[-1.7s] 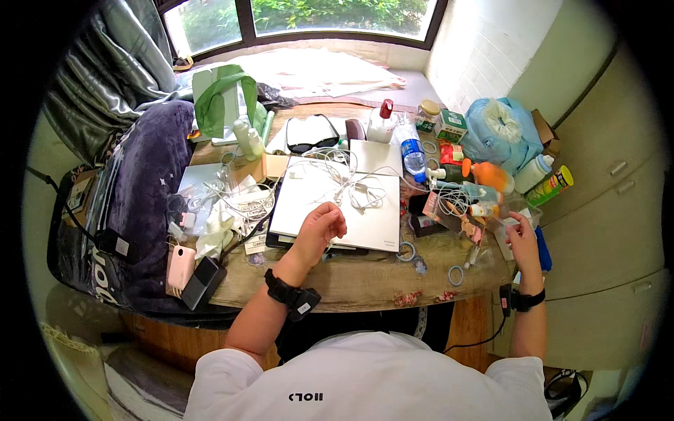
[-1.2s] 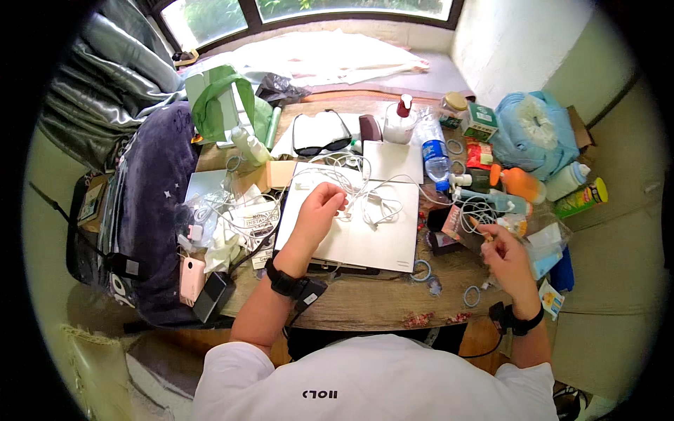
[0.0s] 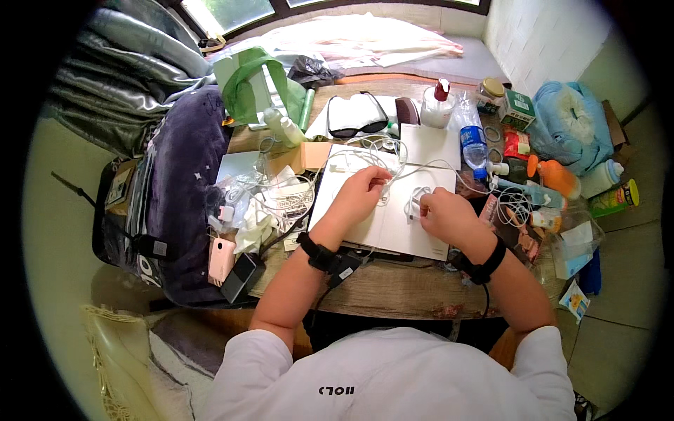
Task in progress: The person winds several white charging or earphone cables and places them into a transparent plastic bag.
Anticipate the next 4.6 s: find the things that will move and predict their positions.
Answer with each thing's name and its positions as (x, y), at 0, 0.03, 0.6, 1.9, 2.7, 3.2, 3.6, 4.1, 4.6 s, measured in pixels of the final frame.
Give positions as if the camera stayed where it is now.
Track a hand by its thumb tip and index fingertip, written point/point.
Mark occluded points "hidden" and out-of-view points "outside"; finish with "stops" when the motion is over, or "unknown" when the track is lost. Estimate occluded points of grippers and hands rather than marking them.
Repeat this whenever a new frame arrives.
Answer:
transparent plastic zip bag: (234, 198) (234, 198) (234, 198) (234, 198) (234, 198) (234, 198) (234, 198) (248, 178) (249, 177)
white charging cable: (417, 202) (417, 203) (403, 220) (355, 225) (380, 226) (355, 217) (362, 228) (370, 218) (367, 218)
left hand: (380, 184)/(387, 174) (380, 185)/(388, 175) (394, 229)/(401, 212) (296, 208)/(308, 213) (342, 264)/(355, 253) (333, 237)/(338, 228) (331, 242)/(347, 233) (243, 184)/(241, 175) (260, 184)/(261, 182)
right hand: (428, 216)/(428, 210) (428, 216)/(428, 211) (414, 231)/(413, 225) (448, 188)/(458, 201) (451, 157)/(440, 164) (376, 222)/(372, 228) (377, 216)/(367, 227) (379, 208)/(374, 218) (379, 207)/(374, 218)

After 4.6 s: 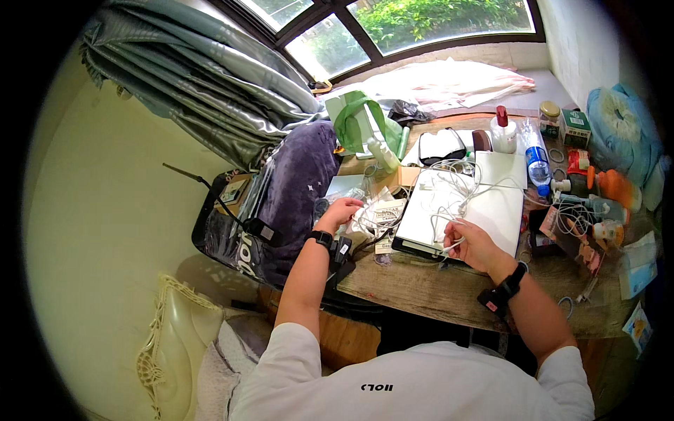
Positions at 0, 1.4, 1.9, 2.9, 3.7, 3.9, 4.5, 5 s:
transparent plastic zip bag: (352, 198) (306, 175) (360, 182) (427, 186) stops
white charging cable: (444, 230) (444, 230) (454, 228) (478, 239) (475, 232) (480, 236) (471, 243) (470, 259)
left hand: (360, 204)/(362, 204) (269, 159)/(271, 160) (317, 141)/(322, 142) (477, 242)/(476, 213) (451, 234)/(471, 232) (464, 245)/(480, 242) (463, 255)/(473, 241) (473, 257)/(470, 259)
right hand: (454, 220)/(449, 230) (452, 223)/(446, 230) (463, 209)/(453, 224) (493, 226)/(494, 250) (491, 223)/(484, 237) (492, 221)/(476, 224) (476, 239)/(467, 237) (472, 280)/(463, 273)

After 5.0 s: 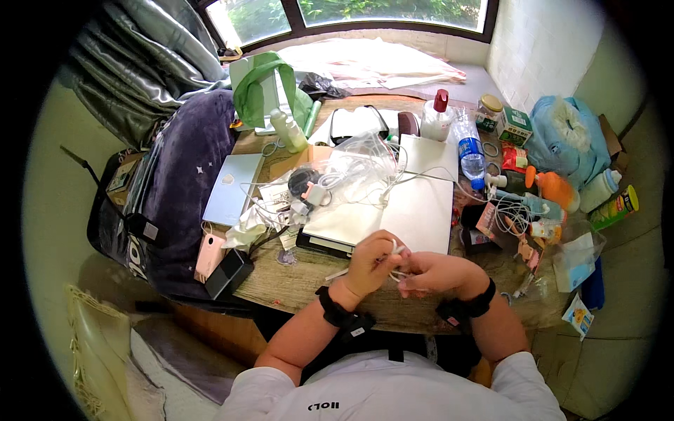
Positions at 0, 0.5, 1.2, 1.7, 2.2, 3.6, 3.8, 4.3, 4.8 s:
transparent plastic zip bag: (345, 171) (345, 171) (345, 171) (345, 171) (345, 171) (284, 171) (264, 172) (273, 159) (285, 163)
white charging cable: (396, 259) (397, 242) (402, 249) (423, 224) (418, 231) (333, 169) (326, 180) hidden hidden
white charging cable: (379, 170) (379, 170) (379, 170) (379, 170) (379, 170) (379, 170) (379, 170) (379, 170) (401, 182)
left hand: (402, 259)/(396, 259) (399, 238)/(393, 229) (396, 245)/(400, 241) (419, 218)/(424, 205) (418, 238)/(429, 213) (337, 190)/(302, 157) (326, 188)/(291, 159) (328, 186)/(286, 157) (340, 193)/(308, 158)
right hand: (399, 283)/(387, 273) (411, 241)/(406, 240) (410, 239)/(408, 227) (422, 242)/(408, 212) (432, 217)/(407, 219) (342, 170)/(346, 159) (333, 177)/(344, 164) (418, 172)/(411, 147) (428, 193)/(432, 187)

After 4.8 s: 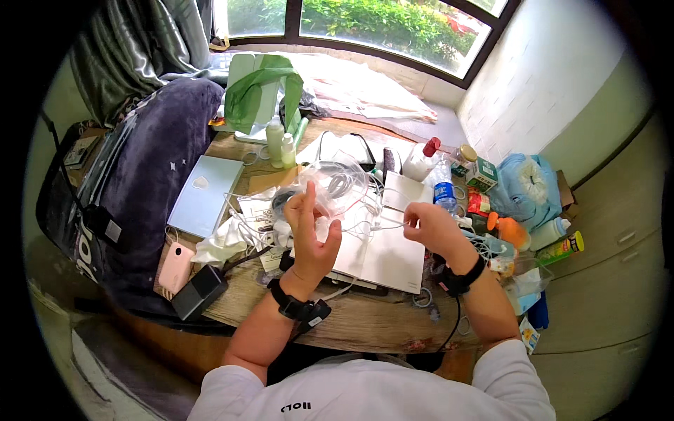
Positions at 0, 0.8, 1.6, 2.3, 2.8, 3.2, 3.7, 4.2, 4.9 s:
transparent plastic zip bag: (329, 192) (372, 192) stops
white charging cable: (392, 216) (492, 180) (445, 150) (434, 213) (398, 211) (398, 189) (444, 226) (366, 181) (450, 252)
left hand: (334, 220)/(309, 180) (359, 230)/(371, 217) (350, 150)/(367, 145) (395, 181)/(395, 219) (358, 159)/(382, 150) (354, 176)/(352, 126) (409, 254)/(445, 249) (355, 180)/(344, 129) (419, 263)/(445, 249)
right hand: (408, 227)/(411, 221) (515, 187)/(510, 189) (475, 182)/(442, 197) (485, 209)/(455, 196) (413, 231)/(404, 234) (440, 216)/(442, 217) (476, 199)/(466, 202) (458, 198)/(429, 199) (537, 205)/(518, 227)

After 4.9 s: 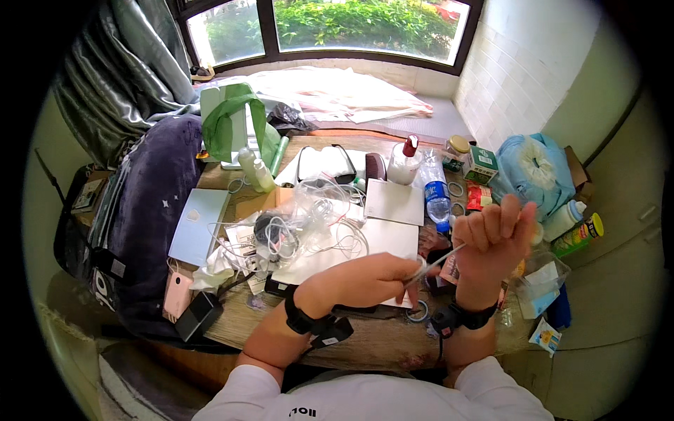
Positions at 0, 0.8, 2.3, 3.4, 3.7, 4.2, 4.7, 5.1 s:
white charging cable: (427, 268) (363, 199) (391, 224) (383, 210) (394, 210) (386, 227) (371, 224) (370, 222)
left hand: (397, 280)/(431, 261) (359, 219)/(367, 161) (380, 224)/(424, 220) (393, 226)/(405, 198) (400, 229)/(395, 232) (364, 208)/(378, 223) (349, 205)/(376, 205) (371, 217)/(379, 207)
right hand: (533, 199)/(509, 231) (389, 241)/(381, 235) (471, 198)/(452, 195) (390, 247)/(398, 232) (400, 241)/(413, 223) (401, 228)/(395, 196) (372, 247)/(368, 237) (374, 237)/(390, 195)

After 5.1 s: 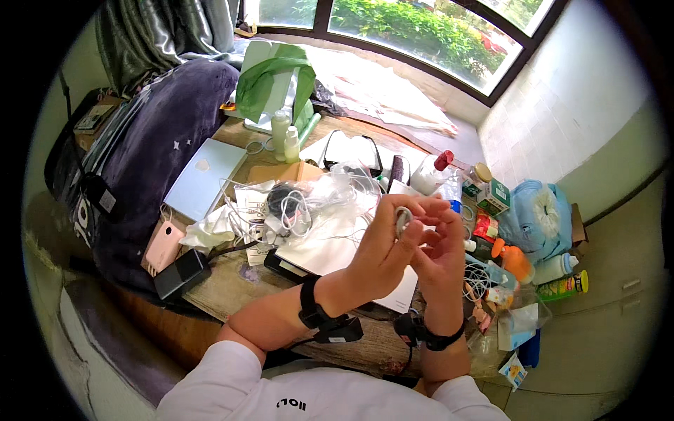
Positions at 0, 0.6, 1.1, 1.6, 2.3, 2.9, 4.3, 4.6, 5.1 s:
transparent plastic zip bag: (320, 200) (320, 200) (346, 198) (334, 197) (333, 216) (333, 191) (345, 224) (347, 251) (290, 178)
white charging cable: (404, 221) (416, 205) (392, 216) (363, 229) hidden hidden hidden hidden hidden
thin white earphone cable: hidden hidden (361, 243) hidden hidden (359, 226) (415, 230) (421, 247) (387, 242)
left hand: (414, 217)/(419, 210) (430, 219)/(416, 200) (356, 196)/(344, 188) (358, 226)/(360, 217) (346, 191)/(350, 191) (321, 153)/(324, 142) (378, 174)/(355, 154) (388, 226)/(373, 230) (216, 111)/(237, 131)
right hand: (401, 237)/(425, 201) (407, 240)/(399, 219) (401, 221)/(404, 221) (362, 234)/(367, 218) (348, 229)/(343, 206) (383, 230)/(390, 217) (485, 253)/(485, 243) (501, 252)/(503, 241) (542, 279)/(544, 268)

